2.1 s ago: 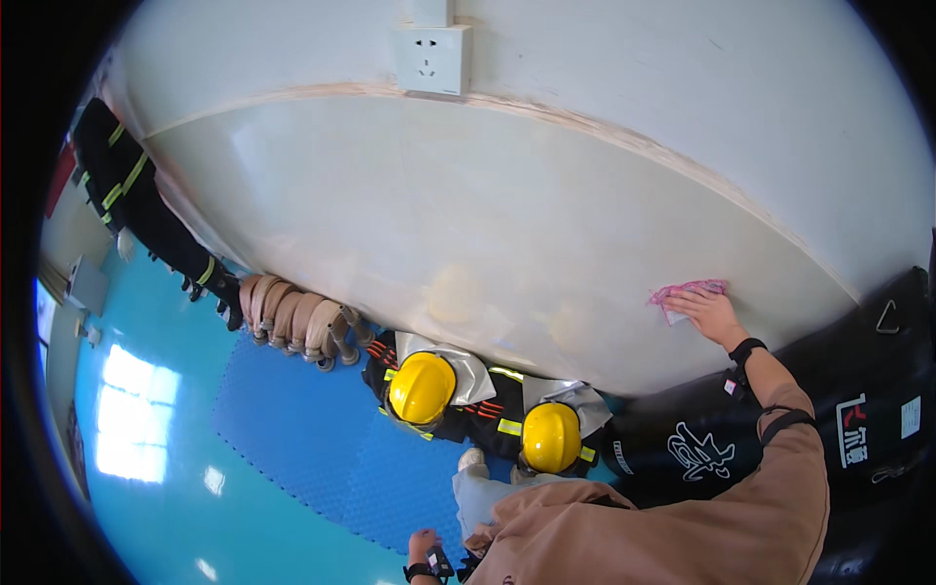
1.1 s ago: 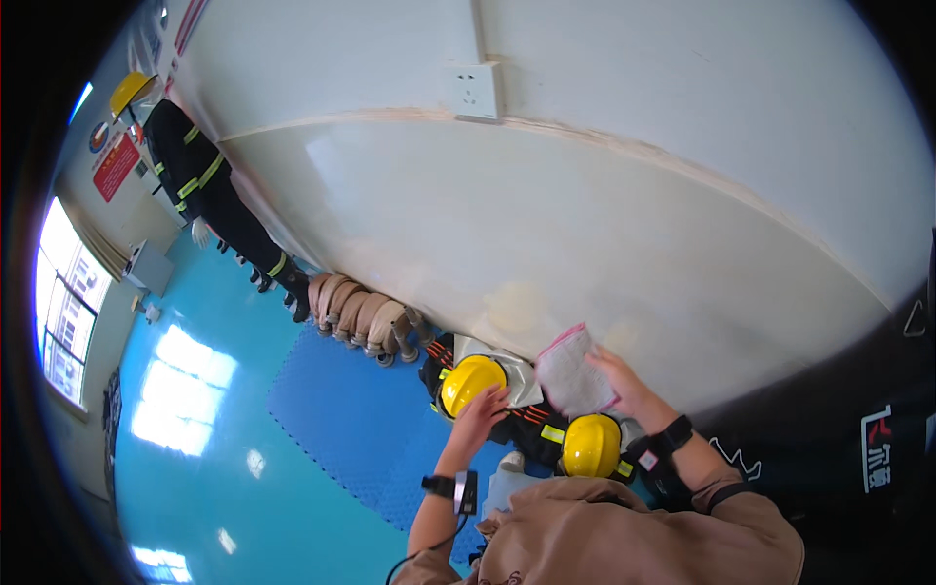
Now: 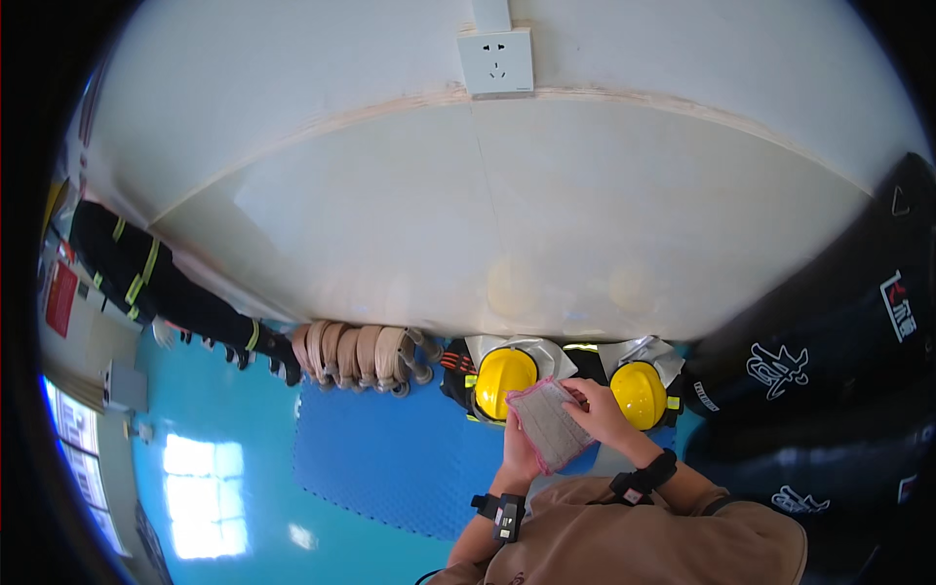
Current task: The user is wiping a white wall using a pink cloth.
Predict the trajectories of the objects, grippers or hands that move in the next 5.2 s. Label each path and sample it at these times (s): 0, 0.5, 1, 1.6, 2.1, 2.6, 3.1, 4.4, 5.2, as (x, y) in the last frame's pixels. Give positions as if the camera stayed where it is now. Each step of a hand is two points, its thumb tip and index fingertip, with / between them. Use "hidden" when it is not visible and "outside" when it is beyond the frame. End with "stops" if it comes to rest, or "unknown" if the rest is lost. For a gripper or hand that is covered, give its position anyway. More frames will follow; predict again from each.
pink-edged cleaning cloth: (550, 423) (495, 350) (364, 229) (480, 191) (598, 209) (356, 232) (488, 228) (436, 191) (616, 166)
left hand: (519, 400)/(556, 387) (446, 334)/(480, 316) (356, 211)/(375, 217) (497, 177)/(460, 185) (625, 201)/(584, 190) (379, 220)/(365, 231) (512, 219)/(482, 226) (457, 172)/(431, 193) (627, 181)/(635, 143)
right hand: (569, 405)/(568, 383) (619, 396)/(620, 381) (692, 454)/(697, 445) (678, 496)/(680, 492) (693, 483)/(698, 474) (686, 482)/(688, 477) (682, 508)/(684, 502) (662, 481)/(664, 475) (665, 485)/(664, 479)

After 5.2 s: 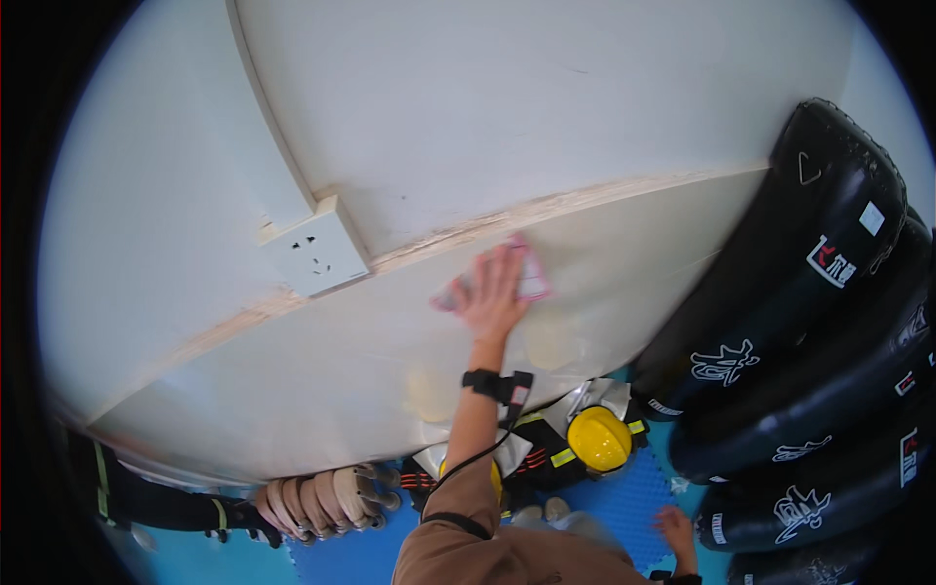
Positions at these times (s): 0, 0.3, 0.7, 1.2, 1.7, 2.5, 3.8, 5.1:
pink-edged cleaning cloth: (494, 279) (255, 365) (329, 326) (604, 233) (486, 310) (537, 229) (534, 505) (444, 357)
left hand: (510, 286)/(507, 250) (263, 340)/(252, 348) (352, 303)/(312, 316) (613, 251)/(641, 211) (488, 330)/(520, 299) (551, 265)/(575, 213) (522, 494)/(528, 483) outside
right hand: (664, 514)/(661, 507) (643, 504)/(643, 496) (646, 513)/(644, 507) (666, 546)/(666, 540) (665, 523)/(663, 517) (671, 536)/(669, 531) (546, 496)/(531, 490) (441, 347)/(450, 334)

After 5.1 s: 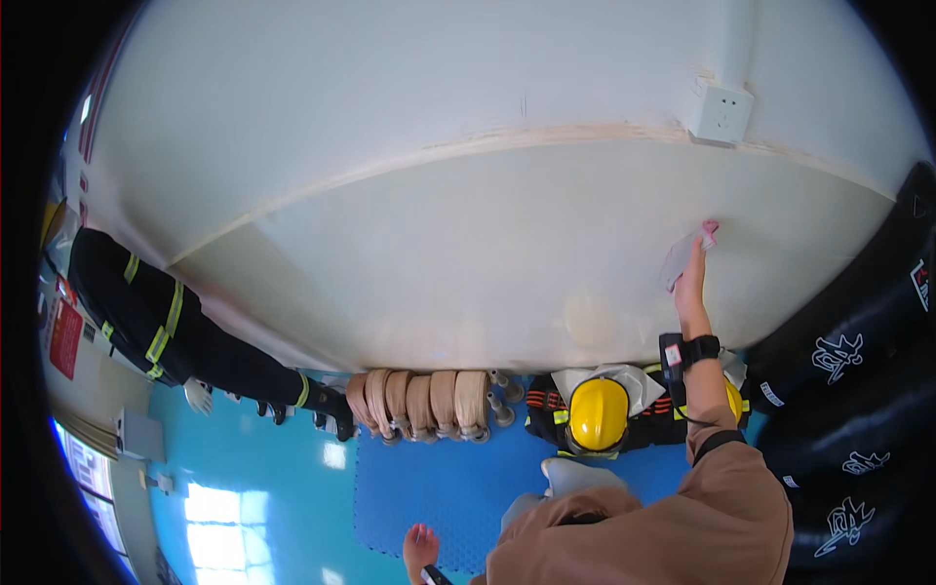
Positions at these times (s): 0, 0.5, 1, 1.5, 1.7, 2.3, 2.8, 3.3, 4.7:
pink-edged cleaning cloth: (686, 256) (716, 255) (590, 241) (552, 253) (605, 255) (445, 212) (424, 242) (626, 264) (492, 251)
left hand: (408, 533)/(415, 528) (432, 574)/(435, 570) (428, 562)/(431, 558) (462, 566)/(466, 565) (457, 554)/(461, 553) (453, 537)/(456, 540) (467, 546)/(471, 548) (484, 539)/(487, 540) (470, 550)/(474, 550)
right hand: (695, 243)/(689, 241) (729, 235)/(730, 244) (556, 236)/(596, 235) (552, 284)/(527, 257) (613, 275)/(585, 258) (462, 234)/(418, 219) (443, 257)/(404, 251) (644, 276)/(609, 272) (511, 265)/(477, 262)

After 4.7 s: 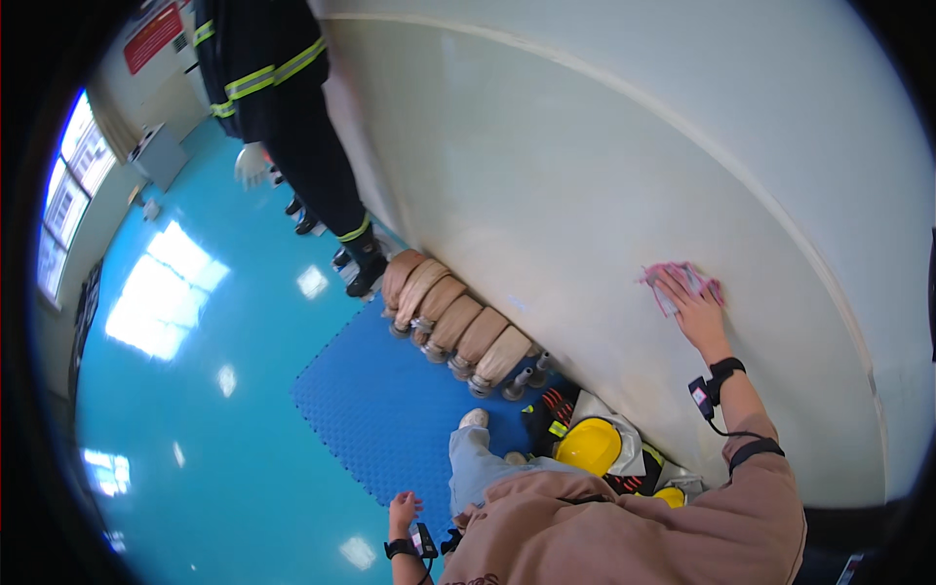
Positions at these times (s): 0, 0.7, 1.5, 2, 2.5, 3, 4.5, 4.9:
pink-edged cleaning cloth: (683, 287) (751, 323) (751, 306) (723, 314) (734, 391) (785, 425) (706, 299) (521, 140)
left hand: (411, 494)/(413, 494) (409, 494)/(409, 494) (380, 482)/(383, 481) (381, 462)/(385, 461) (380, 465)/(382, 465) (408, 470)/(404, 471) (370, 466)/(370, 467) (326, 406)/(328, 408)
right hand: (684, 311)/(665, 283) (747, 349)/(734, 322) (736, 324)/(749, 293) (699, 291)/(729, 300) (744, 379)/(742, 399) (794, 415)/(792, 423) (687, 313)/(675, 282) (526, 164)/(495, 143)

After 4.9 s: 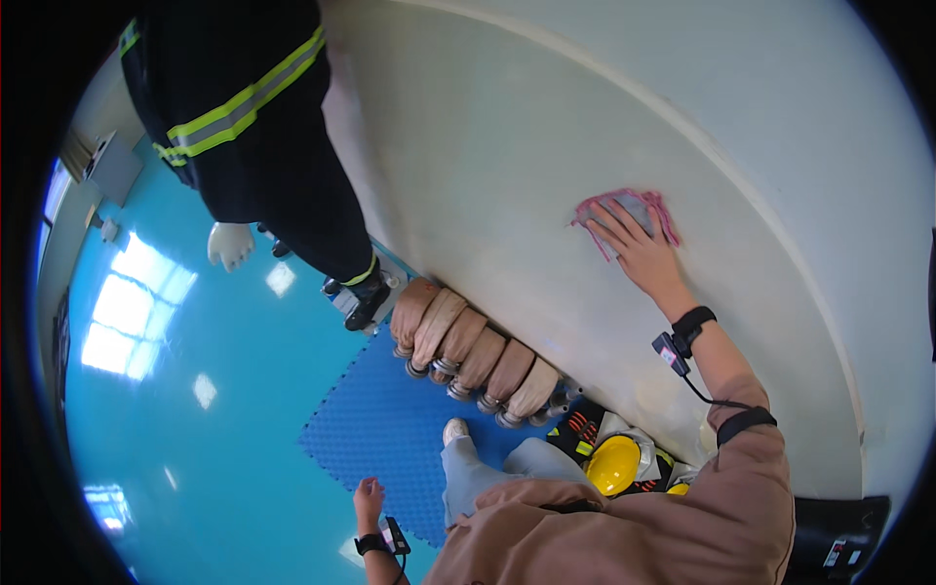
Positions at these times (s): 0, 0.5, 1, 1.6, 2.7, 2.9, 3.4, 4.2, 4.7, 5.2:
pink-edged cleaning cloth: (624, 219) (594, 212) (718, 366) (601, 248) (715, 349) (709, 340) (652, 217) (680, 272) (451, 106) (604, 247)
left hand: (376, 484)/(376, 483) (438, 553)/(443, 556) (413, 491)/(412, 490) (437, 545)/(438, 546) (414, 510)/(414, 510) (419, 521)/(420, 522) (424, 536)/(426, 537) (427, 525)/(430, 526) (317, 471)/(322, 473) (342, 479)/(345, 481)
right hand: (625, 248)/(595, 219) (600, 243)/(572, 218) (716, 386)/(701, 364) (608, 276)/(579, 251) (713, 371)/(697, 346) (705, 357)/(689, 330) (648, 251)/(627, 215) (671, 293)/(667, 256) (461, 142)/(431, 105) (608, 270)/(584, 236)

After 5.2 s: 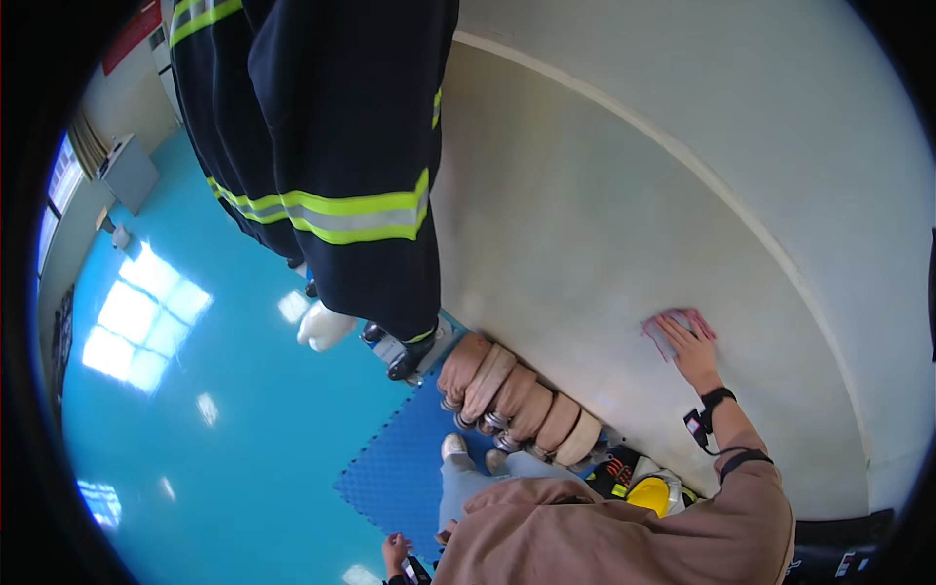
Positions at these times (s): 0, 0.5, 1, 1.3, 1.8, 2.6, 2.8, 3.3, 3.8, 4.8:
pink-edged cleaning cloth: (677, 331) (666, 321) (540, 207) (594, 270) (732, 342) (630, 297) (627, 312) (661, 196) (602, 279) (598, 279)
left hand: (400, 535)/(401, 536) (407, 535)/(409, 537) (401, 549)/(404, 549) (400, 552)/(401, 549) (398, 530)/(398, 531) (421, 549)/(422, 548) (418, 549)/(418, 547) (417, 547)/(416, 544) (414, 552)/(412, 550) (391, 537)/(392, 536)
right hand: (677, 349)/(662, 322) (667, 342)/(650, 313) (546, 232)/(522, 204) (599, 292)/(578, 266) (722, 361)/(718, 330) (631, 319)/(615, 289) (625, 332)/(612, 303) (654, 226)/(650, 180) (603, 301)/(583, 271) (600, 295)/(579, 267)

